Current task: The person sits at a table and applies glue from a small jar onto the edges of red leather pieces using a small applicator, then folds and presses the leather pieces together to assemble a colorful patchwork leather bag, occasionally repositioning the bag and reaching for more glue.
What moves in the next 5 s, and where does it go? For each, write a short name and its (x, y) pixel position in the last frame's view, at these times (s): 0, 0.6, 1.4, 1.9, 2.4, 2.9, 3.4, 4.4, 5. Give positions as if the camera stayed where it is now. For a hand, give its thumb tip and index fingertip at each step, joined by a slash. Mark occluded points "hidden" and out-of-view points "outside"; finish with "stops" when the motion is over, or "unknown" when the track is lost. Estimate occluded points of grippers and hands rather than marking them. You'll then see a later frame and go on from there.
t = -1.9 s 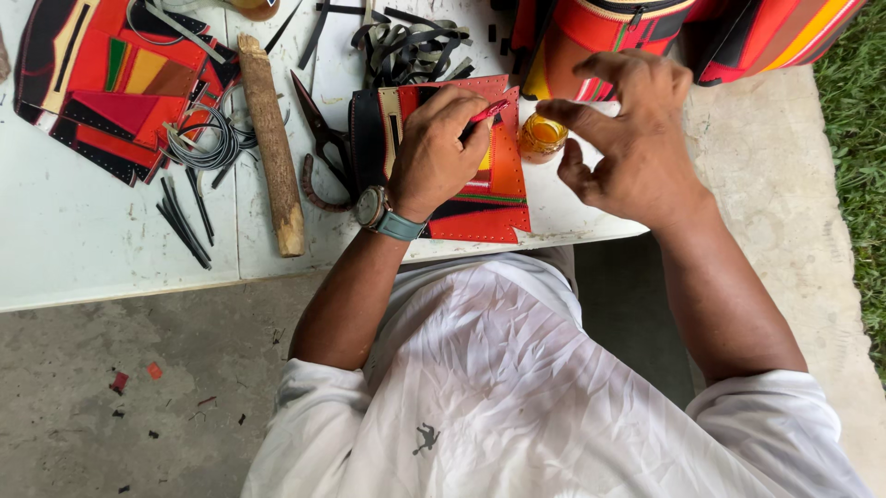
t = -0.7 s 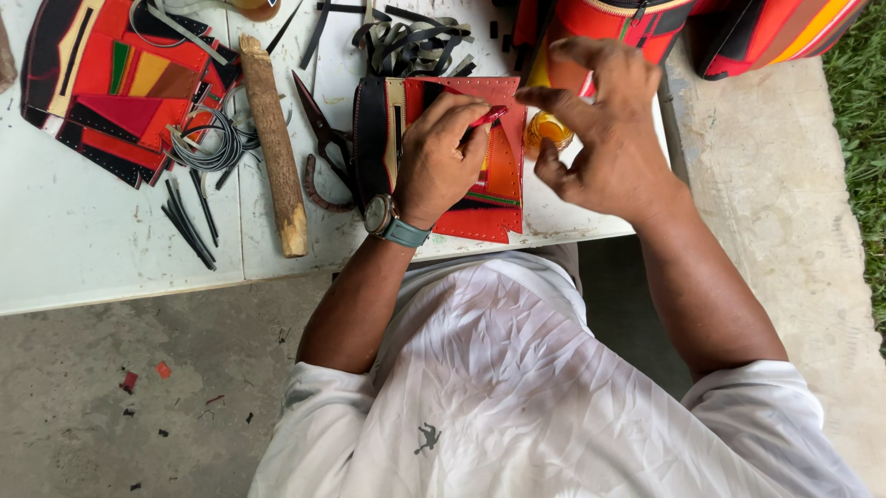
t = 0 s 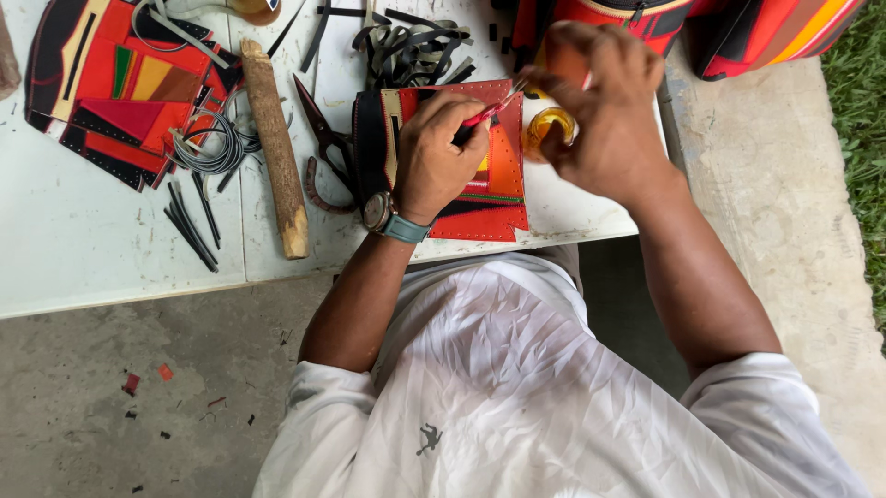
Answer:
red and black patchwork leather bag piece: (446, 160) (436, 150) (444, 152) (416, 161) (426, 159) (440, 174) (434, 180) (383, 170) (395, 167)
left hand: (483, 121)/(479, 105) (417, 86)/(404, 80) (475, 149)/(451, 89) (462, 147)/(455, 128) (469, 158)/(463, 138) (478, 165)/(477, 144) (422, 159)/(419, 140) (442, 159)/(444, 134) (462, 149)/(462, 128)
right hand: (556, 140)/(533, 84) (536, 173)/(572, 67) (483, 146)/(525, 63) (561, 160)/(570, 109) (539, 159)/(553, 130) (541, 161)/(552, 125) (589, 157)/(607, 81) (547, 175)/(533, 114) (529, 183)/(501, 138)

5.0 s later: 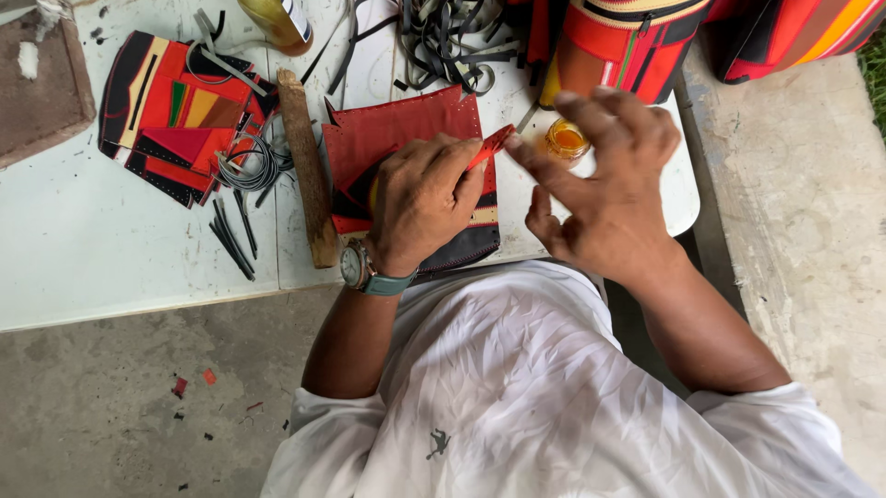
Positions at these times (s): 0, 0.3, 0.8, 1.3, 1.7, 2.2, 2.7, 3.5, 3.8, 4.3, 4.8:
red and black patchwork leather bag piece: (413, 180) (407, 177) (432, 195) (425, 196) (416, 193) (419, 190) (420, 187) (426, 193) (451, 143) (423, 173) (457, 184)
left hand: (476, 161)/(475, 141) (471, 165)/(472, 147) (497, 161)/(496, 149) (505, 158)/(493, 156) (501, 164)/(496, 158) (503, 167)/(498, 164) (500, 164)/(496, 157) (496, 155)/(491, 146) (365, 114)/(358, 88) (348, 123)/(353, 94) (374, 70)/(385, 66)
right hand: (543, 191)/(512, 149) (589, 169)/(583, 137) (579, 166)/(584, 126) (563, 203)/(526, 155) (560, 190)/(540, 157) (568, 191)/(542, 146) (568, 193)/(556, 119) (564, 198)/(532, 169) (587, 175)/(648, 97) (546, 160)/outside (514, 160)/(541, 21)

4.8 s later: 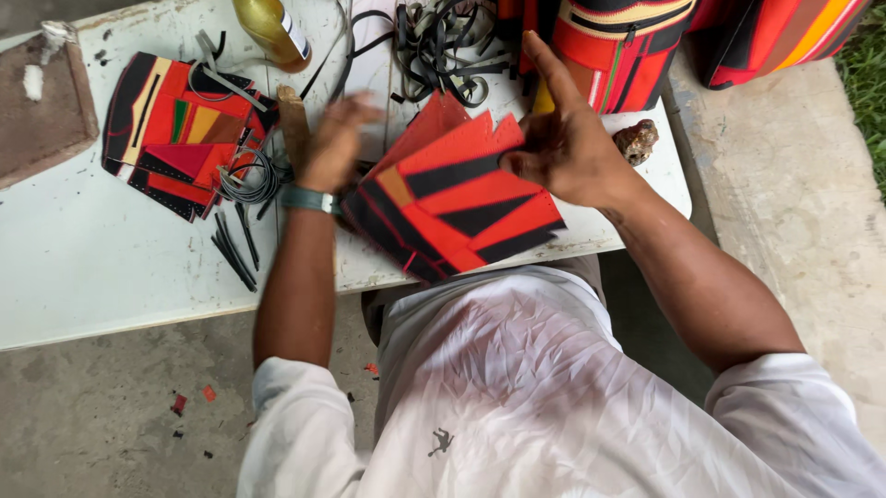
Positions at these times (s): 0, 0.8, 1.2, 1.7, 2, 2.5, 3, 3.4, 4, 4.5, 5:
left hand: (371, 84)/(382, 80) (493, 151)/(472, 125) (495, 152)/(480, 132) (502, 156)/(489, 138) (502, 165)/(488, 139) (501, 164)/(488, 151) (506, 172)/(495, 160) (512, 174)/(499, 163) (516, 184)/(499, 169) (515, 173)/(499, 162) (516, 173)/(501, 163)
right hand: (509, 167)/(531, 34) (539, 166)/(557, 66) (558, 170)/(566, 134) (560, 172)/(567, 131) (578, 169)/(582, 130) (605, 206)/(589, 150) (558, 200)/(541, 137) (549, 207)/(529, 162) (584, 161)/(577, 137) (553, 218)/(528, 163) (556, 200)/(521, 164)

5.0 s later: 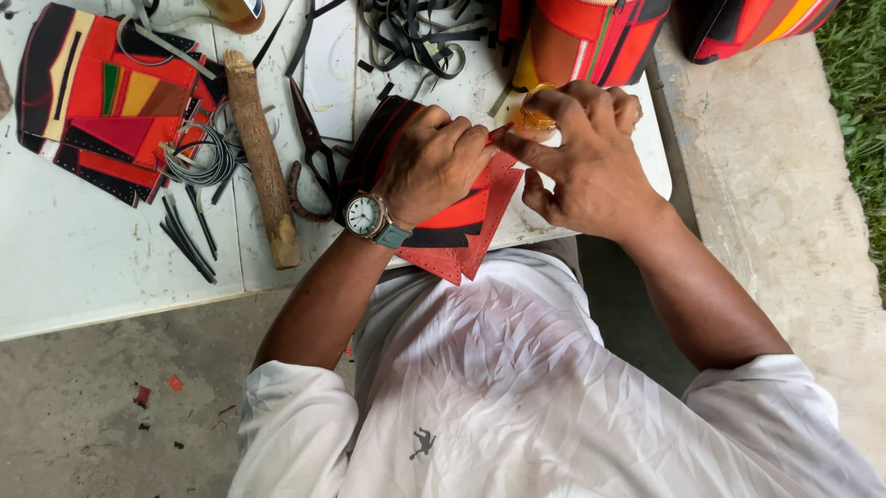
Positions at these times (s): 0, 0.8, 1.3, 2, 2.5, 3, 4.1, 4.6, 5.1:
red and black patchwork leather bag piece: (432, 187) (426, 185) (427, 184) (432, 186) (433, 186) (431, 186) (433, 185) (471, 178) (467, 153)
left hand: (496, 152)/(480, 142) (490, 151)/(472, 134) (490, 151)/(472, 133) (502, 152)/(485, 139) (501, 152)/(486, 137) (497, 150)/(484, 138) (495, 154)/(480, 141) (417, 111)/(401, 99) (389, 53)/(379, 56)
right hand: (537, 181)/(502, 143) (545, 142)/(550, 107) (569, 148)/(568, 107) (558, 180)/(517, 136) (551, 171)/(515, 136) (567, 159)/(545, 121) (560, 156)/(531, 103) (590, 163)/(639, 67) (589, 164)/(706, 57)

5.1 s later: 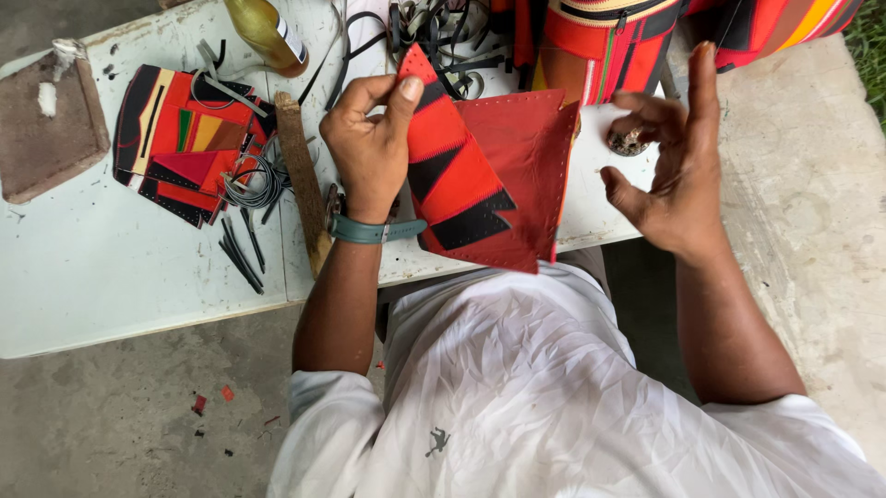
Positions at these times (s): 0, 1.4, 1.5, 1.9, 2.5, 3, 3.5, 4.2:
red and black patchwork leather bag piece: (485, 169) (451, 154) (451, 154) (445, 181) (423, 185) (430, 186) (420, 172) (431, 172)
left hand: (411, 83)/(403, 86) (474, 184)/(465, 148) (497, 193)/(480, 133) (502, 185)/(491, 155) (488, 179)/(474, 169) (494, 181)/(482, 169) (487, 177)/(481, 172) (486, 165)/(473, 159)
right hand: (606, 175)/(712, 66) (494, 189)/(556, 85) (491, 186)/(561, 72) (510, 178)/(577, 71) (558, 167)/(570, 129) (548, 170)/(564, 127) (594, 180)/(598, 130) (541, 206)/(532, 145)

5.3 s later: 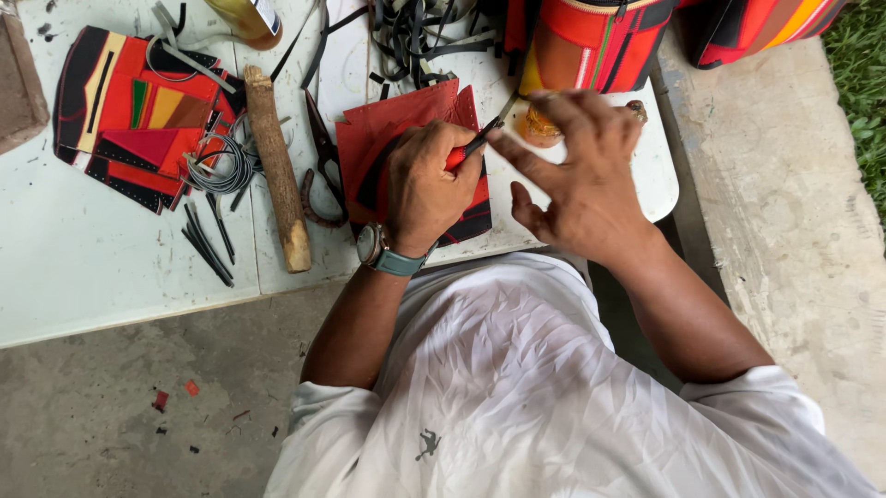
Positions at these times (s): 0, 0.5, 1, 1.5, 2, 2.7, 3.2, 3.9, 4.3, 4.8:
right hand: (517, 188)/(493, 141) (568, 140)/(562, 116) (529, 191)/(506, 130) (538, 179)/(514, 138) (536, 178)/(534, 97) (538, 182)/(506, 144) (531, 191)/(498, 161) (550, 184)/(530, 121) (537, 187)/(504, 150) (568, 171)/(562, 115)

